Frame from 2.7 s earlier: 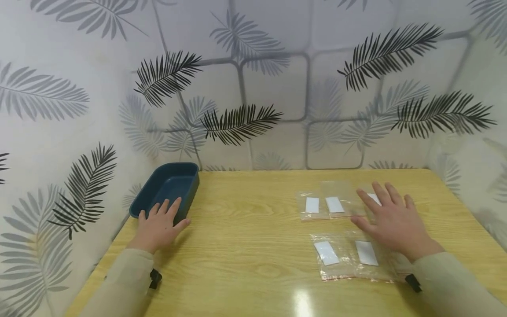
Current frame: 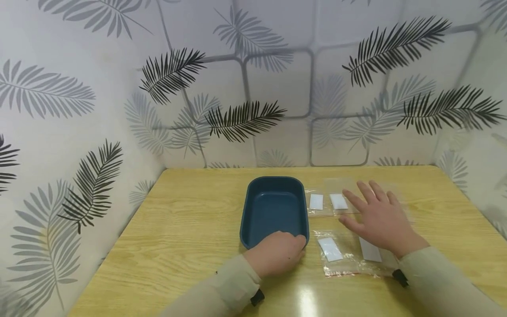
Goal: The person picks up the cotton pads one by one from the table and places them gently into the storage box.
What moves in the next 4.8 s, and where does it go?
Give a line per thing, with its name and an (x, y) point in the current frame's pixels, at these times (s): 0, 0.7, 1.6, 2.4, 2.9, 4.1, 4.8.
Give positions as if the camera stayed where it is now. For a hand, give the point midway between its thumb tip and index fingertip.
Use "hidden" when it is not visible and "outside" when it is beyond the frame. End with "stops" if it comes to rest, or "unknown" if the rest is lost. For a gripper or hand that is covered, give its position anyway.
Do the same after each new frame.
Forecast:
cotton pad in small clear bag: (316, 203) (316, 203) (316, 203) (316, 203) (316, 202) (318, 201) (322, 192)
left hand: (297, 244) (260, 194) (251, 195) stops
right hand: (335, 201) (332, 200) (312, 196) (312, 199) (312, 200) (315, 199) (320, 191)

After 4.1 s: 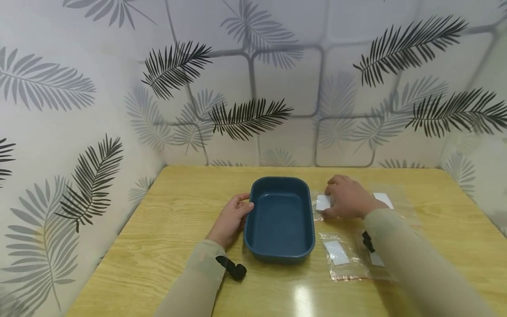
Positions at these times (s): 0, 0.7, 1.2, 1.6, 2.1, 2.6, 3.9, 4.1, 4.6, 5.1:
cotton pad in small clear bag: (323, 203) (329, 194) (321, 194) (311, 193) (287, 201) (280, 219) stops
right hand: (320, 201) (326, 193) (320, 191) (309, 190) (288, 197) (284, 197) (322, 219) (328, 233) (331, 245) (331, 244)

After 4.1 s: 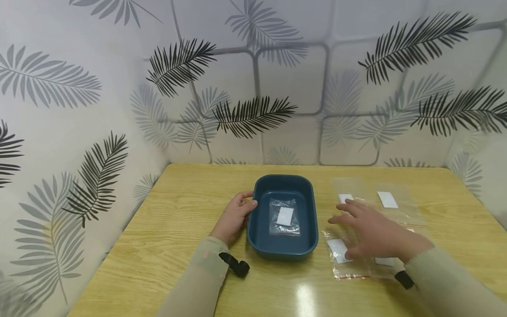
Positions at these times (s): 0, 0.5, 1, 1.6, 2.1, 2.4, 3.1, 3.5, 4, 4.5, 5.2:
cotton pad in clear zip bag: (340, 253) (340, 253) (339, 251) (338, 246) (335, 224) (322, 218) (291, 209) (288, 212) (290, 223) stops
right hand: (331, 231) (335, 243) (334, 243) (332, 237) (330, 218) (318, 211) (291, 203) (288, 200) (301, 195) (327, 192) (341, 197)

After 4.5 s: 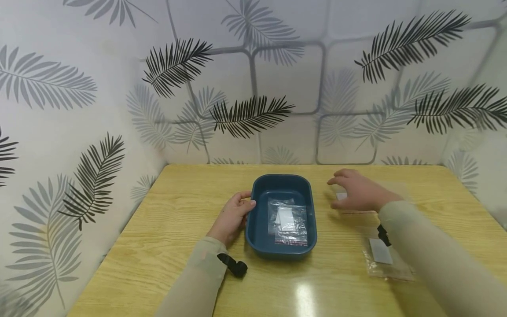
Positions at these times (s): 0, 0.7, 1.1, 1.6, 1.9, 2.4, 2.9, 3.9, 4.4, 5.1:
cotton pad in clear zip bag: (343, 196) (343, 196) (345, 200) (345, 201) (345, 201) (343, 200) (343, 200) (314, 191) (293, 197) (280, 200)
right hand: (325, 191) (338, 196) (338, 197) (338, 199) (339, 201) (336, 197) (337, 201) (312, 193) (292, 198) (280, 199)

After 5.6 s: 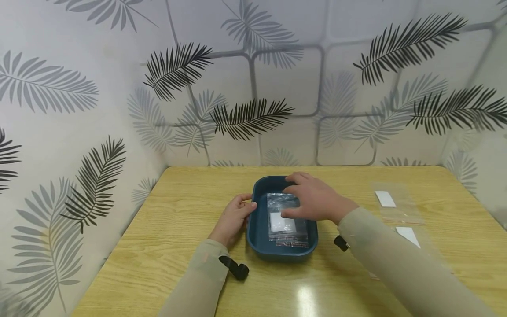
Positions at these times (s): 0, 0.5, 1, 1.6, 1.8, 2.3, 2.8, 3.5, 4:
right hand: (282, 200) (298, 200) (329, 211) (366, 237) (368, 244) (365, 244) (365, 244) (364, 242) (364, 240)

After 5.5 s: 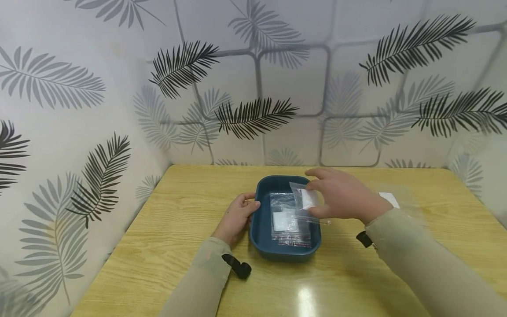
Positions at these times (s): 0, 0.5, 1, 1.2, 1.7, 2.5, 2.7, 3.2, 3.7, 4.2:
cotton pad in clear zip bag: (310, 200) (295, 200) (294, 205) (294, 212) stops
right hand: (305, 198) (292, 197) (291, 197) (292, 198) (304, 198) (352, 194) (363, 195) (378, 197) stops

